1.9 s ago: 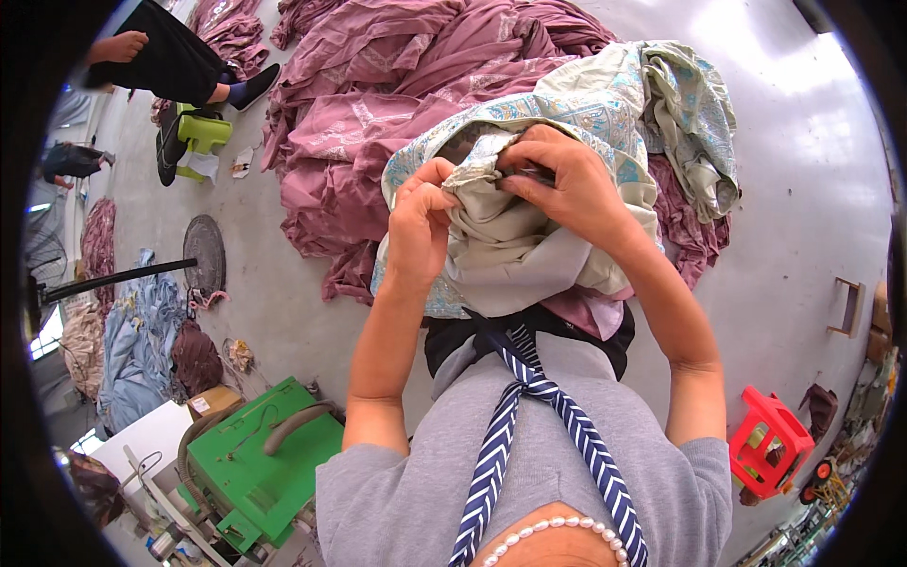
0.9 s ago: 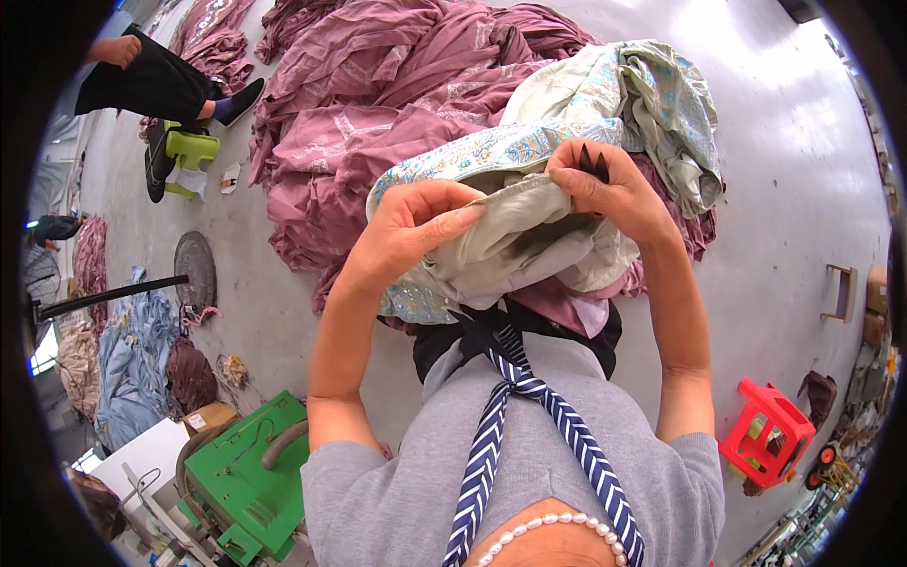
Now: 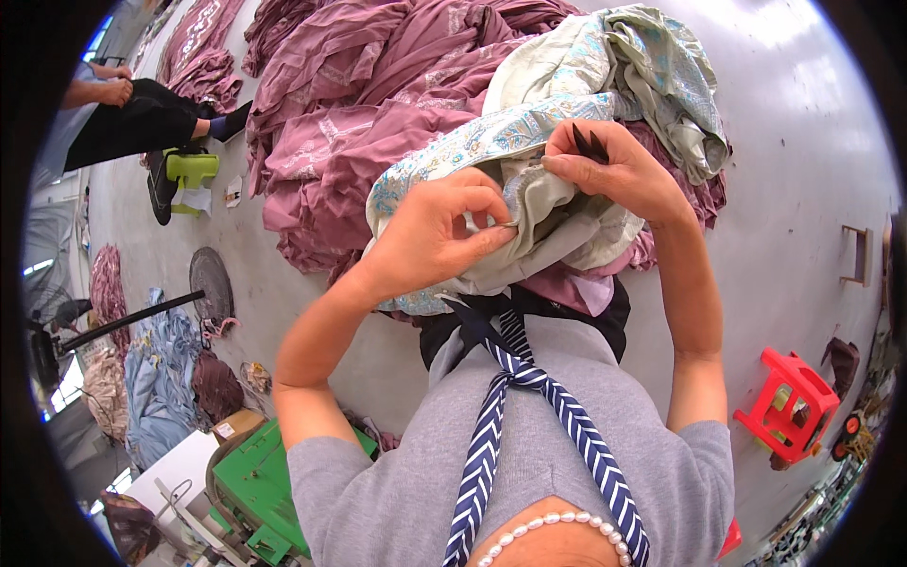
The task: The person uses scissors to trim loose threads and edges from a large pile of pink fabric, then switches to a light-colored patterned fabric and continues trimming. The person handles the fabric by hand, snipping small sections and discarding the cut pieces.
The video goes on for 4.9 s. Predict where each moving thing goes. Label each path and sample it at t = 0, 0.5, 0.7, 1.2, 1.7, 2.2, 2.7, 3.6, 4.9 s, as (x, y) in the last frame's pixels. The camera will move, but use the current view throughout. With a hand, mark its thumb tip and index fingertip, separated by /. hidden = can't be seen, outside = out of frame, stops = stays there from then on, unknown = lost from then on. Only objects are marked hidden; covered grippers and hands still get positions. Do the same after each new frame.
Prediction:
pale green fabric with blue pattern: (517, 135) (562, 148) (592, 157) (624, 164) (618, 159) stops
thread snips with orange handle: (590, 146) (638, 165) (702, 233) (657, 303) (644, 289) (642, 287) (642, 285) (642, 278) (642, 262)
left hand: (506, 233)/(506, 223) (553, 223)/(552, 226) (596, 234)/(590, 238) (630, 248)/(629, 246) (626, 247)/(627, 240) (623, 245)/(628, 236) (621, 245)/(626, 238) (611, 245)/(616, 234) (612, 246)/(613, 238)
right hand: (549, 164)/(560, 172) (609, 177)/(600, 175) (683, 219)/(671, 202) (675, 287)/(629, 306) (664, 272)/(625, 300) (664, 270)/(624, 301) (664, 266)/(624, 300) (663, 267)/(625, 301) (618, 270)/(643, 247)

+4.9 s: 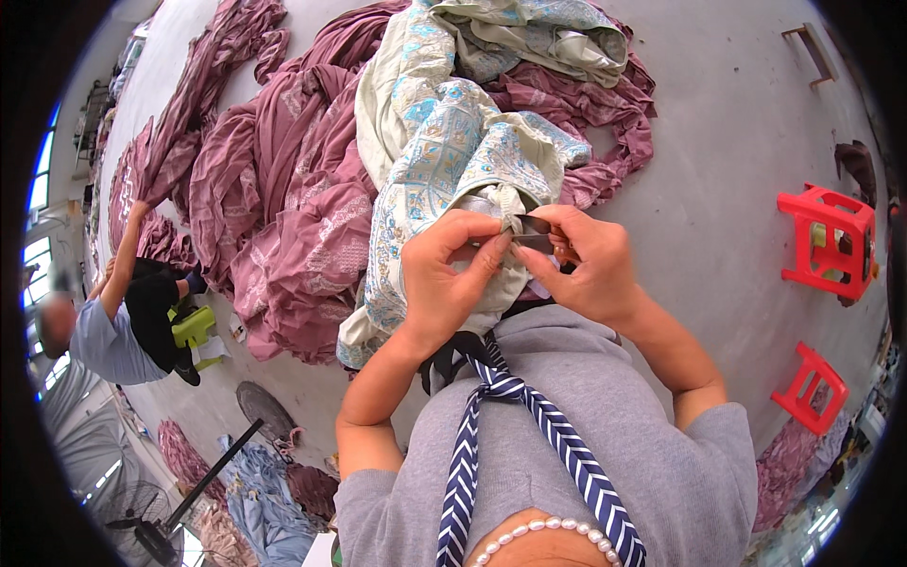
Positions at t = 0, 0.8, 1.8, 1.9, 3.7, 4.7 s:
thread snips with orange handle: (543, 234) (570, 219) (559, 253) (559, 253) (555, 250) (554, 247)
right hand: (522, 257)/(534, 220) (533, 235)/(540, 234) (576, 236)/(551, 278) (576, 236)/(552, 277) (566, 238)/(551, 272) (565, 237)/(552, 270)

